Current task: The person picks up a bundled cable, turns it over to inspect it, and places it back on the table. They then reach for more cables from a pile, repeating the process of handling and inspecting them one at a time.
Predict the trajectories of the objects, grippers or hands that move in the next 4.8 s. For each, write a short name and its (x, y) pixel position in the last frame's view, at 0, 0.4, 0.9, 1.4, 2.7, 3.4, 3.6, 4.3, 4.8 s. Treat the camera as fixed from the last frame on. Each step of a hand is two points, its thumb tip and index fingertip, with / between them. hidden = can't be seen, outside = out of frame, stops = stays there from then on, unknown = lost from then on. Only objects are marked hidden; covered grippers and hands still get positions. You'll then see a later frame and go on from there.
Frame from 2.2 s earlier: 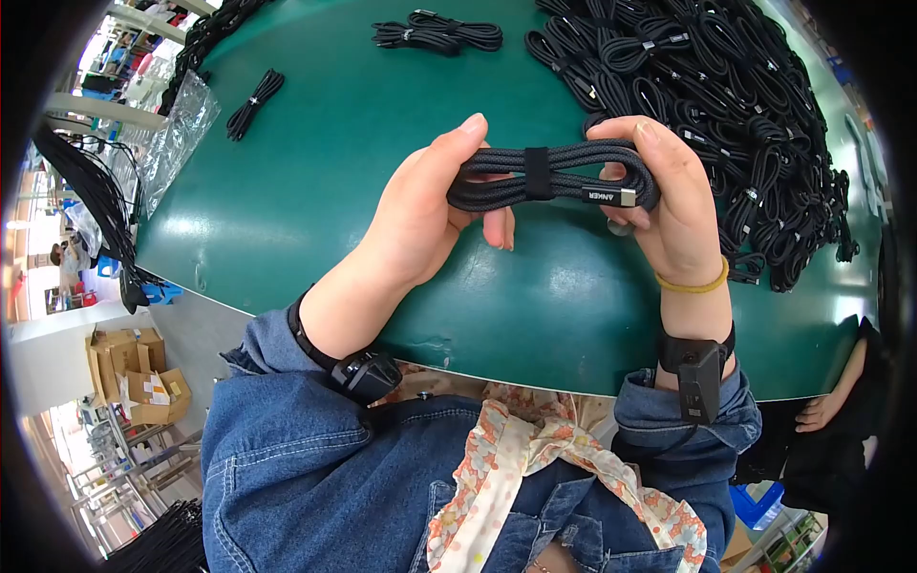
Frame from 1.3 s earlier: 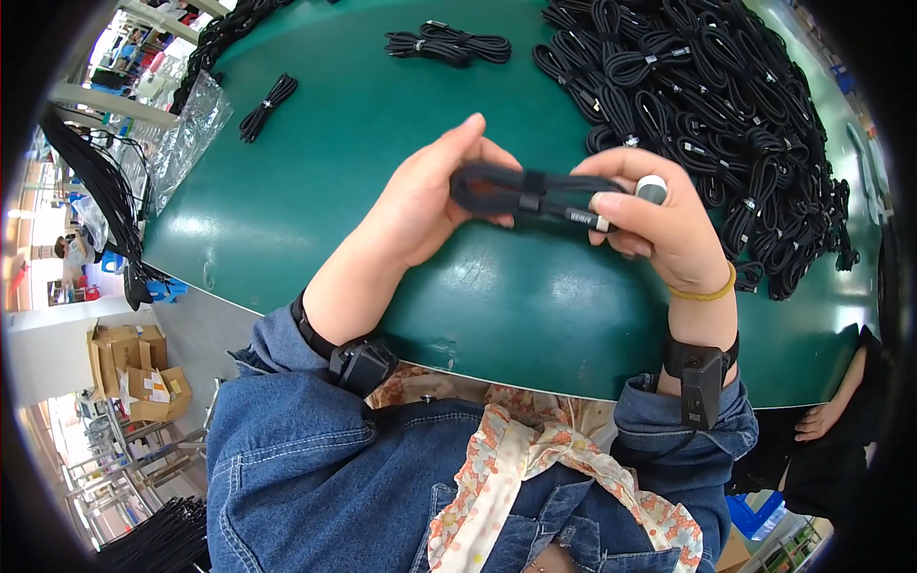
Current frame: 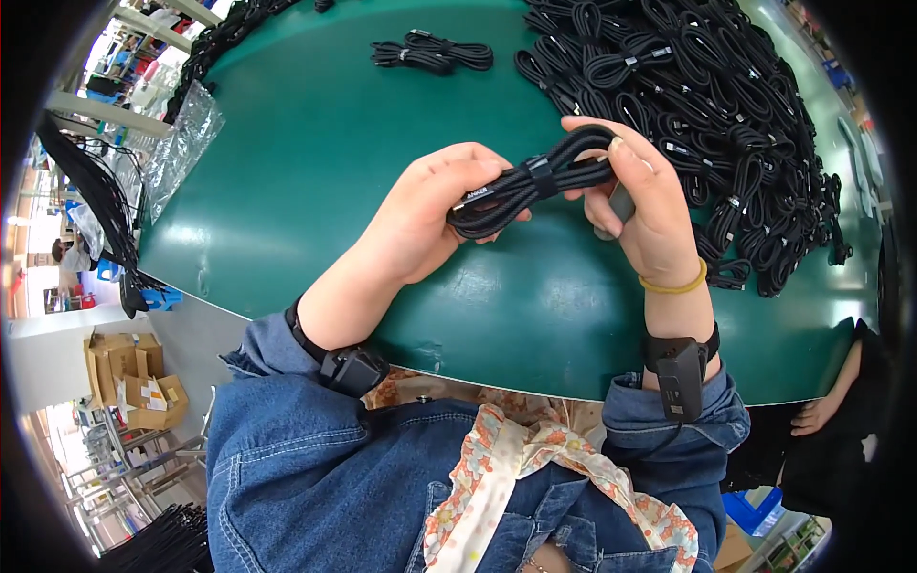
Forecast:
black bundled cable: (536, 179) (481, 151) (485, 152) (491, 169) hidden hidden hidden hidden hidden
black bundled cable: (411, 59) (411, 59) (411, 59) (411, 59) (411, 59) (512, 170) (513, 168) (541, 85) hidden
small gray tool with white tip: (619, 208) (612, 203) (617, 202) (631, 186) (598, 187) (630, 175) (635, 187) (656, 185) hidden
left hand: (487, 161)/(516, 179) (451, 146)/(494, 166) (479, 197)/(477, 146) (462, 185)/(457, 139) (501, 201)/(505, 188) (476, 181)/(480, 142) (472, 172)/(471, 140) (360, 123)/(383, 109) (435, 38)/(440, 2)
right hand: (615, 143)/(568, 126) (601, 153)/(562, 136) (617, 134)/(572, 126) (595, 158)/(569, 151) (566, 166)/(555, 151) (603, 146)/(584, 140) (611, 146)/(578, 137) (658, 122)/(623, 115) (601, 133)/(573, 175)

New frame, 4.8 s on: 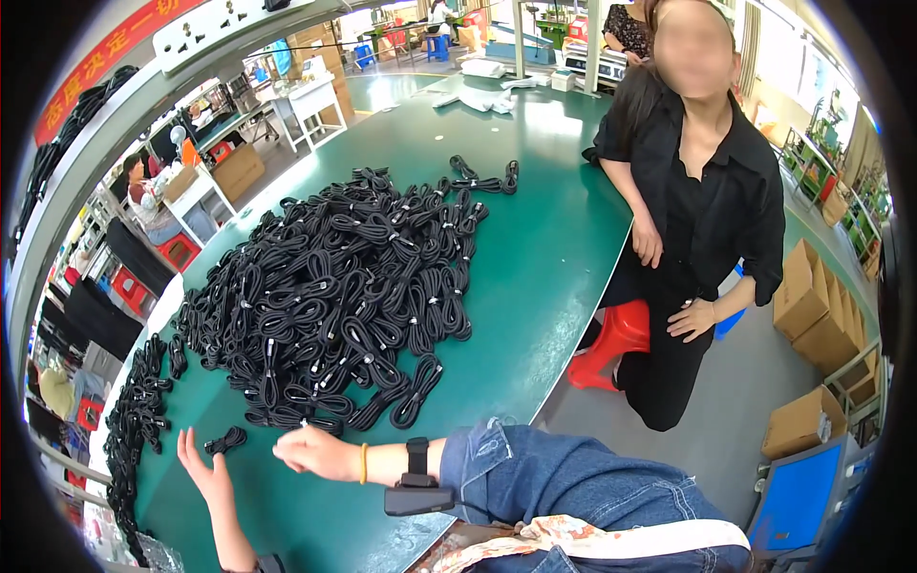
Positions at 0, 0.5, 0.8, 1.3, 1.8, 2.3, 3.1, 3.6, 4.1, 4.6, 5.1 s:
black bundled cable: (225, 441) (254, 487) (266, 498) (272, 496) (276, 496) (279, 493) (296, 476) (300, 472) (297, 471) (307, 469) hidden
left hand: (212, 452)/(195, 433) (252, 485)/(243, 474) (263, 503)/(251, 496) (255, 518)/(259, 504) (256, 521)/(263, 509) (259, 519)/(266, 511) (258, 515)/(277, 507) (262, 507)/(274, 500) (277, 512)/(273, 506) (260, 518)/(244, 485) (271, 476)/(255, 454)
right hand: (276, 446)/(296, 467) (290, 493)/(298, 478) (294, 510)/(280, 487) (284, 480)/(267, 465) (281, 475)/(268, 459) (283, 473)/(270, 457) (288, 447)/(279, 440) (285, 439)/(284, 436) (288, 445)/(276, 428) (285, 426)/(289, 436) (408, 347)/(413, 301)

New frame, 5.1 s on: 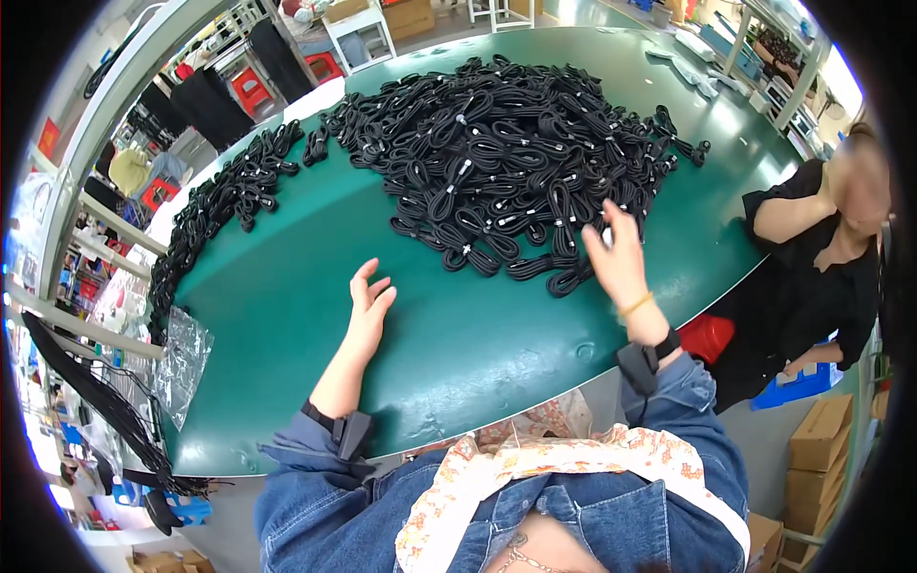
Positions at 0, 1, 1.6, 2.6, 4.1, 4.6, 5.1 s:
left hand: (388, 287)/(376, 261) (528, 249)/(510, 189) (448, 252)/(425, 209) (276, 170)/(257, 164) (173, 248)/(160, 247) (197, 257)/(191, 259) (261, 271)/(260, 265)
right hand: (587, 234)/(611, 200) (568, 202)/(589, 164) (606, 273)/(631, 245) (565, 358)/(561, 349) (583, 343)/(576, 333) (582, 345)/(581, 340) (565, 336)/(565, 331)

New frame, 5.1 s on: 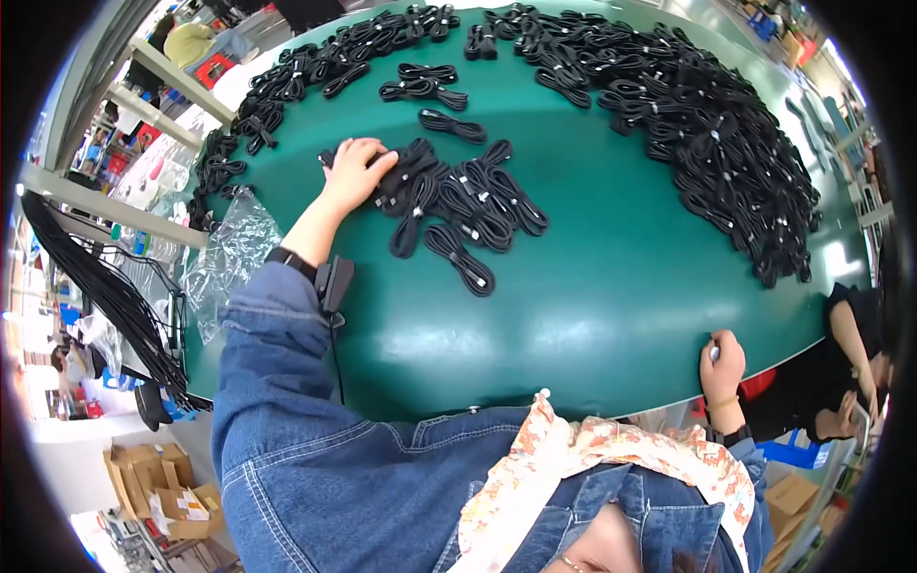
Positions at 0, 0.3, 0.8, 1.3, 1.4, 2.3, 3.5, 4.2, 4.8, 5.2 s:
small gray tool with white tip: hidden hidden hidden hidden hidden hidden (729, 305) (729, 307) (738, 288) (725, 293)
left hand: (390, 161)/(383, 153) (424, 150)/(413, 143) (482, 98)/(461, 77) (455, 188)/(459, 174) (452, 183)/(454, 165) (563, 256)/(578, 220) (682, 310)/(666, 263) (660, 278)/(653, 264) (633, 270)/(669, 280) (658, 277)/(665, 280)
right hand: (714, 345)/(717, 341) (712, 347)/(715, 343) (708, 349)/(712, 346) (708, 347)/(712, 344) (708, 347)/(711, 343) (755, 324)/(756, 319) (696, 300)/(708, 267) (702, 305)/(706, 275) (730, 277)/(710, 281) (711, 278)/(701, 268)

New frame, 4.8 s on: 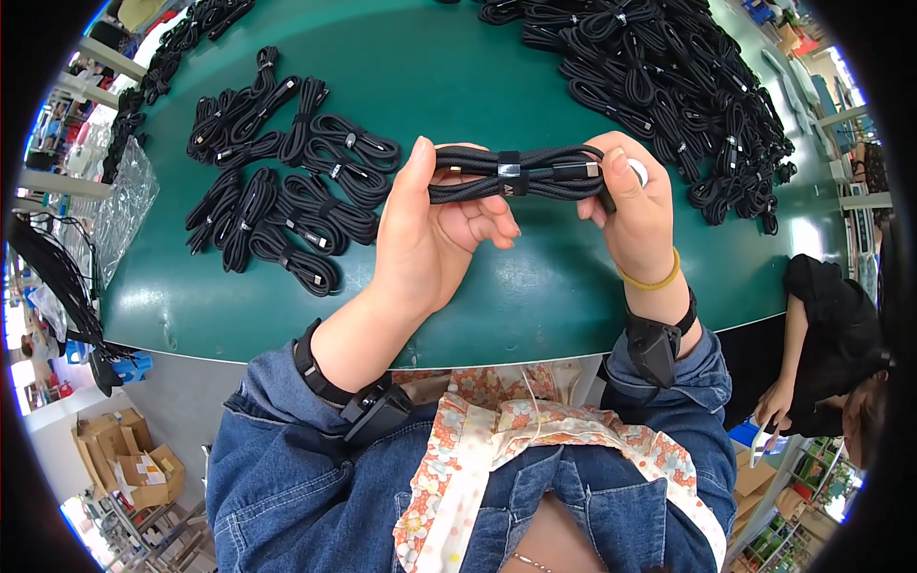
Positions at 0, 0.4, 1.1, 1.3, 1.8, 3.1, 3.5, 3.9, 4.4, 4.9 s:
black bundled cable: (513, 173) (513, 173) (538, 261) (554, 136) hidden hidden hidden hidden hidden hidden
black bundled cable: (354, 142) (354, 142) (354, 142) (354, 142) (397, 162) (507, 177) (509, 180) (538, 175) (537, 178) (524, 251)
small gray tool with white tip: (629, 178) (607, 186) (609, 195) (634, 187) (627, 182) (617, 205) (617, 207) (620, 203) (601, 204) (586, 205)
left hand: (406, 140)/(486, 159) (455, 150)/(489, 162) (401, 117)/(407, 99) (353, 139)/(361, 112) (380, 166)/(410, 142) (505, 219)/(495, 141) (506, 220)/(501, 141) (463, 168)/(512, 148) (446, 138)/(524, 174) (379, 184)/(401, 134)
right hand: (606, 154)/(578, 167) (572, 159)/(558, 148) (577, 185)/(554, 188) (637, 139)/(605, 124) (645, 124)/(607, 100) (563, 234)/(556, 139) (562, 228)/(558, 141) (624, 147)/(576, 176) (630, 136)/(588, 190) (561, 195)/(554, 203)

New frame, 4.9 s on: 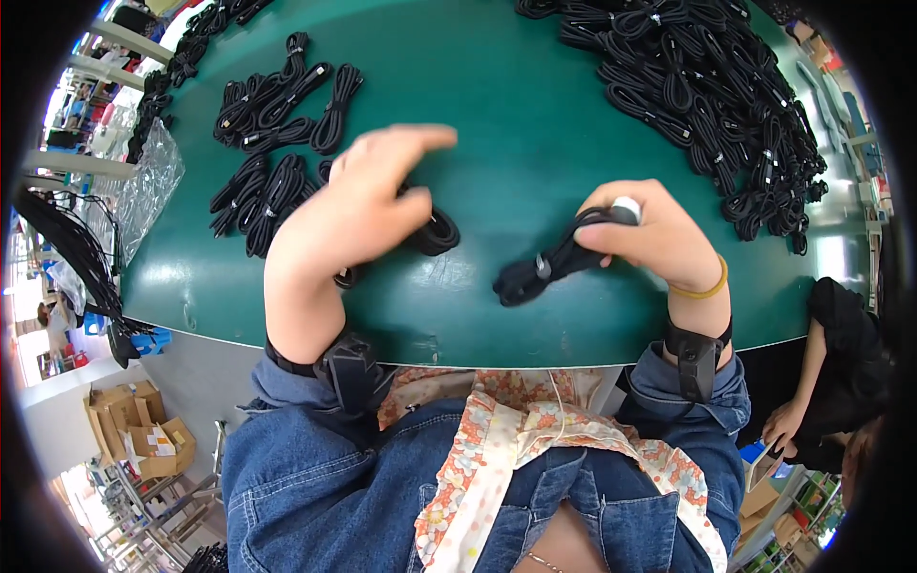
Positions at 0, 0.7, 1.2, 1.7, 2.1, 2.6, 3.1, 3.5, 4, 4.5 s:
black bundled cable: (420, 222) (551, 201) (555, 177) (551, 175) (537, 175) (556, 178) (559, 297) hidden hidden hidden
black bundled cable: (363, 203) (363, 203) (363, 203) (363, 203) (363, 203) (363, 203) (363, 203) (366, 217) (529, 193) (530, 181)
small gray tool with white tip: (620, 215) (651, 208) (679, 203) (670, 202) (643, 203) (668, 200) (632, 250) (693, 191) (646, 186) (649, 204)
left hand: (410, 181)/(435, 130) (530, 237)/(524, 162) (531, 218)/(509, 135) (531, 212)/(508, 144) (533, 212)/(495, 157) (465, 156)/(518, 179) (404, 136)/(423, 143) (354, 240)/(378, 202) (490, 211)/(485, 171) (484, 190)/(491, 157)
right hand: (597, 203)/(588, 210) (623, 159)/(579, 154) (662, 188)/(617, 144) (655, 184)/(612, 145) (611, 184)/(587, 140) (637, 181)/(610, 179) (610, 252)/(600, 246) (720, 135)/(681, 103) (625, 160)/(587, 146) (633, 179)/(594, 153)

